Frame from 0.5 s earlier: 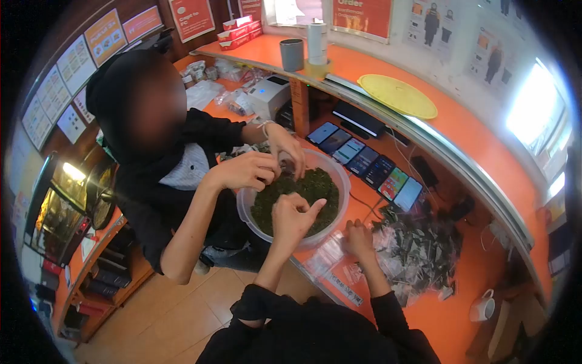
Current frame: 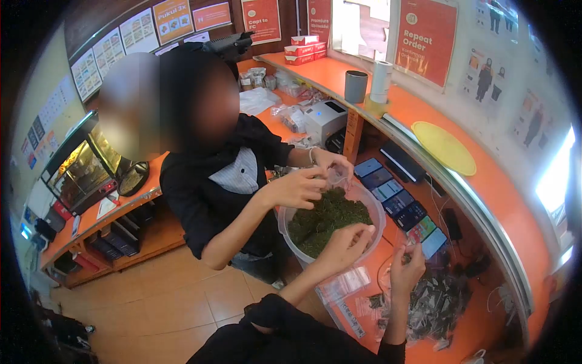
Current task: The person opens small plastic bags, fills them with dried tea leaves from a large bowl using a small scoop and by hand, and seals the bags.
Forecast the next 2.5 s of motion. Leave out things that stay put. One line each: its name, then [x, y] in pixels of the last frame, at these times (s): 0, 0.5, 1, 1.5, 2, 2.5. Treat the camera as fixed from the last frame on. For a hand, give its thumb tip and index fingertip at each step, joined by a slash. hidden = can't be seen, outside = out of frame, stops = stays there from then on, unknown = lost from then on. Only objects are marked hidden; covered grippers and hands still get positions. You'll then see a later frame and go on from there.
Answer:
small clear plastic bag: [408, 247] [385, 242] [390, 253] [415, 243] [373, 241] [359, 225]
left hand: [367, 234]/[372, 226] [375, 237]/[378, 237] [383, 254]/[376, 248] [360, 236]/[351, 239] [359, 249]/[356, 240] [350, 238]/[344, 200]
right hand: [397, 252]/[400, 252] [386, 243]/[391, 239] [383, 260]/[389, 260] [408, 241]/[411, 249] [386, 244]/[391, 245] [368, 222]/[368, 219]

